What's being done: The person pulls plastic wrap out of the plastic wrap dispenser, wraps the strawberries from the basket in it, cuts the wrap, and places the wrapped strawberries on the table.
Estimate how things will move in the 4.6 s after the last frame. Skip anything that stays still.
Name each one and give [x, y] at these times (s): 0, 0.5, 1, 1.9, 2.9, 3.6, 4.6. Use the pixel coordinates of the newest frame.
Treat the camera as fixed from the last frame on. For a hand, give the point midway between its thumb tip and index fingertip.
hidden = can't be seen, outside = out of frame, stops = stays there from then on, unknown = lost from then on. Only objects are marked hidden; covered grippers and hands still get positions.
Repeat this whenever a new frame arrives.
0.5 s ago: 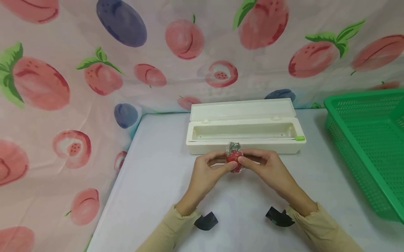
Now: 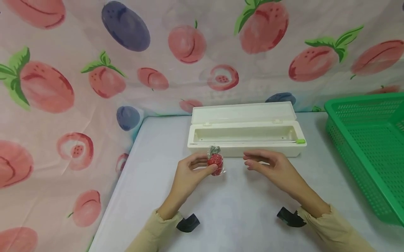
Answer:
plastic-wrapped strawberry: [215, 162] [192, 166] [174, 167] [174, 174] stops
left hand: [215, 162] [191, 165] [175, 166] [171, 154] [213, 138] [222, 140] [220, 138]
right hand: [245, 159] [264, 160] [271, 160] [275, 157] [256, 141] [249, 143] [259, 137]

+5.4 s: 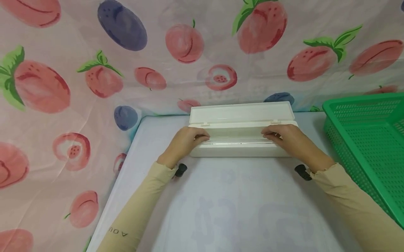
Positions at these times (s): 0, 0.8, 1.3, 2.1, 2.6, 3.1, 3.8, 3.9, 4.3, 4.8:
clear plastic wrap: [239, 138] [241, 136] [241, 134] [241, 129] [241, 128] [242, 125] [242, 125] [242, 126] [243, 124] [243, 122]
left hand: [210, 139] [208, 134] [205, 135] [202, 126] [199, 124] [197, 122] [196, 121] [195, 121] [194, 119] [192, 116]
right hand: [264, 136] [275, 134] [277, 129] [283, 120] [284, 119] [287, 117] [291, 115] [291, 114] [293, 111] [296, 106]

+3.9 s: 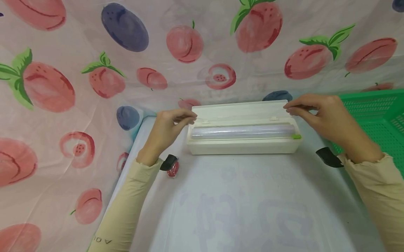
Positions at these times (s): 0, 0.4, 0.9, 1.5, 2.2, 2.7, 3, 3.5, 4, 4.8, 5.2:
clear plastic wrap: [241, 122] [242, 121] [241, 118] [241, 116] [242, 114] [243, 112] [244, 110] [243, 110] [243, 112] [244, 124] [245, 143]
left hand: [195, 119] [194, 117] [193, 113] [191, 109] [188, 105] [184, 100] [181, 97] [178, 96] [179, 101] [177, 116] [183, 143]
right hand: [288, 111] [290, 108] [292, 102] [296, 97] [300, 91] [306, 86] [309, 82] [316, 79] [314, 86] [315, 107] [309, 139]

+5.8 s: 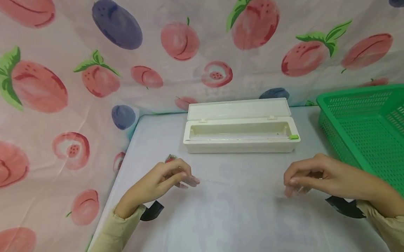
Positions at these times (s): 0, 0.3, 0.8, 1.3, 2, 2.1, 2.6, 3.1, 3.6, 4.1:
clear plastic wrap: [242, 167] [241, 173] [241, 176] [241, 179] [240, 184] stops
left hand: [190, 176] [195, 182] [204, 188] [207, 197] [204, 207] [205, 202] stops
right hand: [291, 184] [285, 192] [277, 202] [277, 209] [270, 200] [270, 201] [269, 204] [270, 203] [270, 201] [283, 184]

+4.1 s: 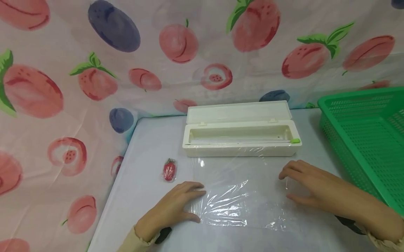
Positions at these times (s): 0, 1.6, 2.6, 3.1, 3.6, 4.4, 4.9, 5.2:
red strawberry with green stem: hidden hidden hidden hidden [346, 127] [353, 117] [354, 109] [342, 111]
right hand: [285, 189] [349, 121] [339, 126] [339, 129] [337, 131] [348, 117] [348, 109] [337, 111]

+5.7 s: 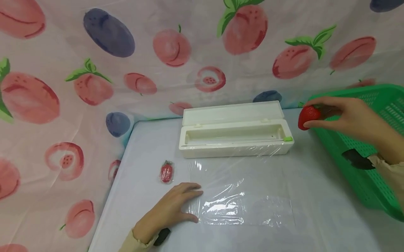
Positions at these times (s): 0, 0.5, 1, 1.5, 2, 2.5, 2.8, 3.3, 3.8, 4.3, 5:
red strawberry with green stem: [309, 117] [294, 126] [278, 138] [266, 149] [253, 162] [242, 183] [238, 193] [236, 201] stops
right hand: [306, 118] [289, 129] [269, 138] [259, 149] [247, 162] [238, 187] [234, 196] [230, 203] [232, 205] [251, 200] [273, 211]

